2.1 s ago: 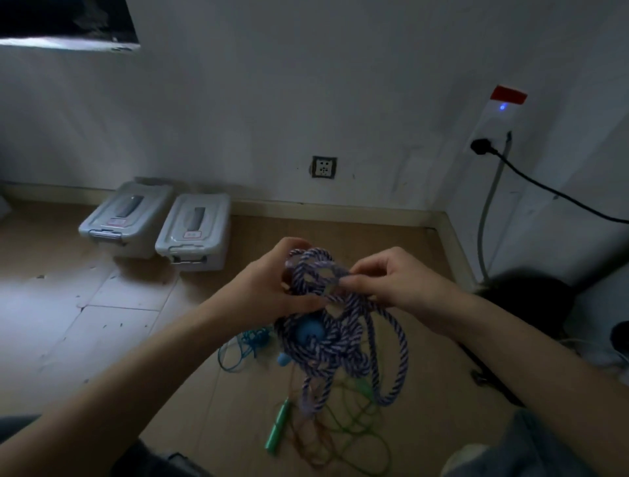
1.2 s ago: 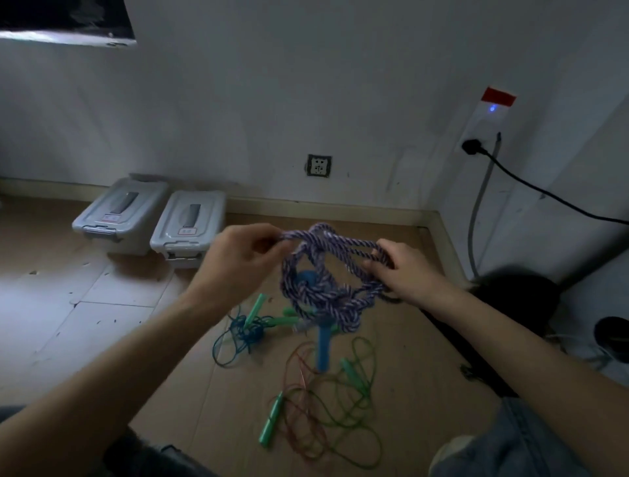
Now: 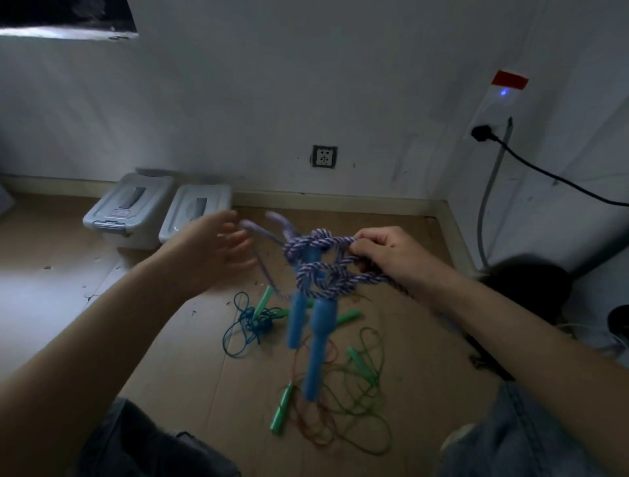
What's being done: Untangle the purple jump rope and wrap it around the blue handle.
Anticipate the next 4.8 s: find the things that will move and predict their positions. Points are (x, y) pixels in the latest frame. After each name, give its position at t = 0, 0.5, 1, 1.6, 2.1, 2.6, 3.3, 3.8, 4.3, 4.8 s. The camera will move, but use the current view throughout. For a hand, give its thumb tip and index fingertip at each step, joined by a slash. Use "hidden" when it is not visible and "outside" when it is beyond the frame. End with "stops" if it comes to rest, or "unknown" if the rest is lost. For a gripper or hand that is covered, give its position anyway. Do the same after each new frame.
purple striped jump rope with blue handles: (319, 280) (322, 293) (338, 294) (300, 296) (305, 334) (302, 286) (270, 279) (270, 307) (319, 271) (300, 271)
left hand: (244, 212)/(255, 224) (294, 257)/(285, 251) (344, 281)/(327, 254) (285, 295)/(274, 286) (318, 251)/(317, 277) (269, 281)/(269, 281) (216, 148)/(220, 153) (298, 191)/(315, 211) (319, 292)/(323, 255) (262, 255)/(271, 260)
right hand: (346, 245)/(345, 258) (382, 261)/(374, 253) (348, 213)/(347, 241) (366, 225)/(368, 225) (318, 310)/(312, 294) (396, 205)/(392, 214) (378, 237)/(397, 265) (301, 302)/(305, 239) (345, 216)/(357, 235) (372, 239)/(392, 235)

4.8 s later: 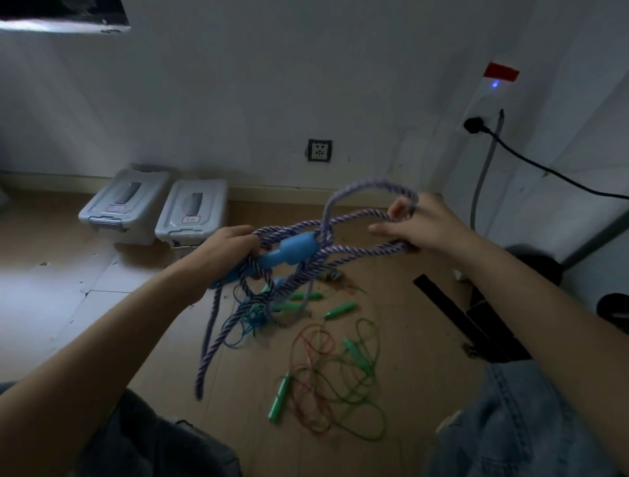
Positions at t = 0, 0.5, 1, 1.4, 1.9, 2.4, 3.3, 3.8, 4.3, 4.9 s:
purple striped jump rope with blue handles: (295, 261) (293, 249) (303, 263) (294, 262) (295, 247) (306, 268) (320, 292) (292, 314) (340, 286) (314, 270)
left hand: (258, 245)/(266, 250) (277, 248)/(288, 248) (264, 286)/(269, 272) (293, 279)/(301, 260) (304, 258)/(314, 241) (291, 268)/(312, 264) (291, 215)/(309, 213) (289, 178)/(310, 179) (363, 277)/(361, 264) (325, 248)/(330, 255)
right hand: (365, 229)/(384, 224) (320, 259)/(315, 226) (380, 165)/(375, 178) (375, 246)/(337, 228) (313, 238)/(322, 239) (311, 244)/(310, 244) (343, 264)/(351, 259) (296, 258)/(296, 273) (367, 162)/(348, 175) (331, 237)/(332, 237)

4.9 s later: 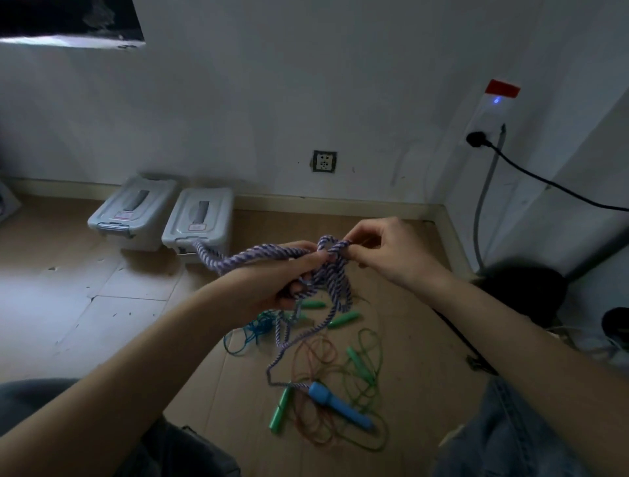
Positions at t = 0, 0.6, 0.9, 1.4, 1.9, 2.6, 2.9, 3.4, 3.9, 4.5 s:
purple striped jump rope with blue handles: (319, 278) (307, 246) (333, 254) (303, 261) (320, 261) (327, 301) (307, 257) (299, 283) (297, 278) (319, 285)
left hand: (330, 257)/(335, 264) (261, 216)/(266, 221) (302, 226)/(313, 238) (303, 230)/(287, 229) (278, 214)/(286, 226) (318, 214)/(341, 243) (246, 232)/(252, 233) (292, 218)/(305, 220) (288, 215)/(307, 232) (288, 275)/(281, 288)
right hand: (337, 247)/(338, 246) (348, 220)/(351, 222) (370, 210)/(372, 223) (306, 267)/(306, 237) (348, 231)/(354, 230) (339, 226)/(343, 225) (415, 165)/(410, 183) (310, 278)/(315, 260) (314, 277)/(306, 260) (366, 216)/(367, 230)

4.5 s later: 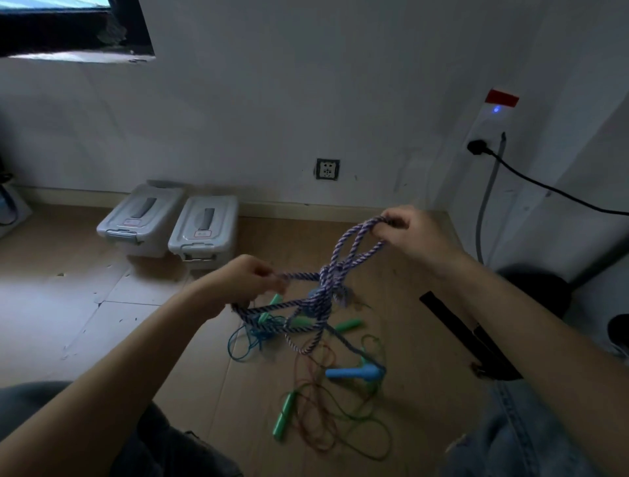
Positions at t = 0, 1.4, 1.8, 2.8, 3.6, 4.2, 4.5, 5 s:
purple striped jump rope with blue handles: (322, 290) (281, 274) (278, 244) (332, 288) (296, 269) (338, 264) (346, 261) (297, 312)
left hand: (292, 280)/(285, 293) (275, 254)/(273, 260) (265, 223)/(271, 232) (326, 276)/(330, 290) (299, 215)/(308, 233) (294, 286)/(291, 255) (347, 284)/(353, 289) (324, 260)/(335, 282)
right hand: (368, 222)/(369, 236) (373, 249)/(367, 256) (359, 241)/(355, 215) (341, 216)/(335, 220) (341, 281)/(346, 238) (356, 214)/(355, 231) (386, 187)/(375, 205) (361, 280)/(355, 277)

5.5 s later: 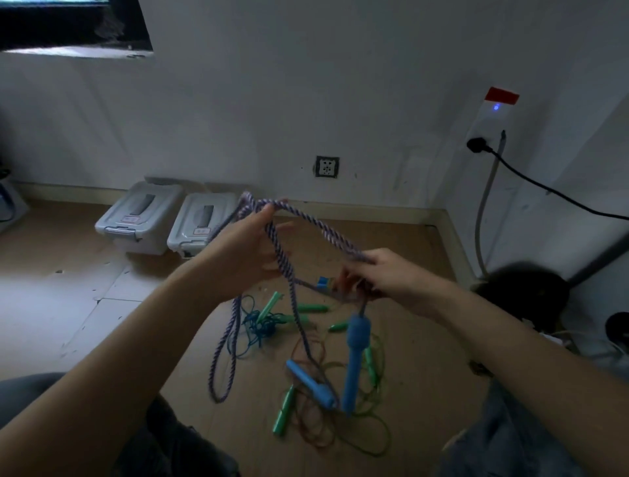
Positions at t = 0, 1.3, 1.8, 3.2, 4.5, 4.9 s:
purple striped jump rope with blue handles: (290, 273) (304, 281) (307, 295) (327, 341) (316, 341) (321, 337)
left hand: (281, 205)/(300, 211) (264, 215)/(271, 204) (289, 192)/(296, 188) (370, 314)/(384, 311) (324, 333)/(338, 305) (350, 299)/(348, 322)
right hand: (338, 260)/(334, 283) (395, 223)/(394, 237) (338, 275)/(341, 287) (376, 176)/(368, 212) (392, 162)/(374, 176) (350, 224)/(347, 220)

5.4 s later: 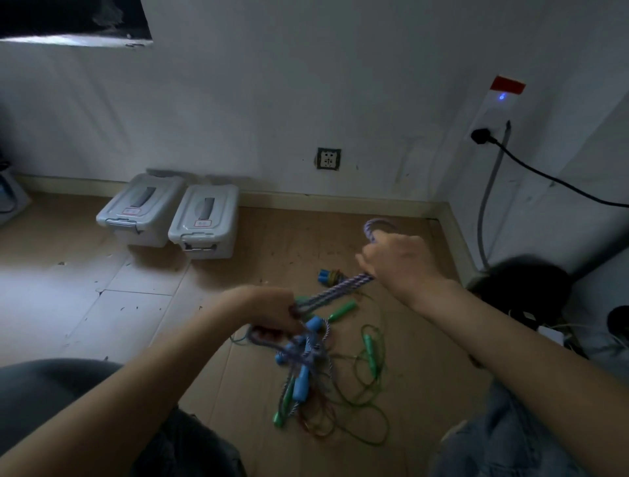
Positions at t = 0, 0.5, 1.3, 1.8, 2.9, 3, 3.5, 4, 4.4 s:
purple striped jump rope with blue handles: (310, 329) (301, 316) (314, 309) (323, 282) (294, 269) (288, 265) (291, 289) (316, 283) (309, 316)
left hand: (304, 328)/(289, 335) (326, 279)/(316, 291) (306, 304)/(297, 317) (320, 236)/(329, 243) (265, 210)/(273, 222) (242, 206)/(252, 214) (308, 197)/(319, 219) (307, 199)/(311, 192) (282, 339)/(278, 344)
right hand: (355, 247)/(363, 249) (328, 273)/(328, 275) (359, 206)/(354, 206) (321, 260)/(319, 244) (325, 260)/(323, 264) (338, 278)/(339, 278) (315, 258)/(316, 227) (357, 235)/(360, 243) (312, 329)/(320, 329)

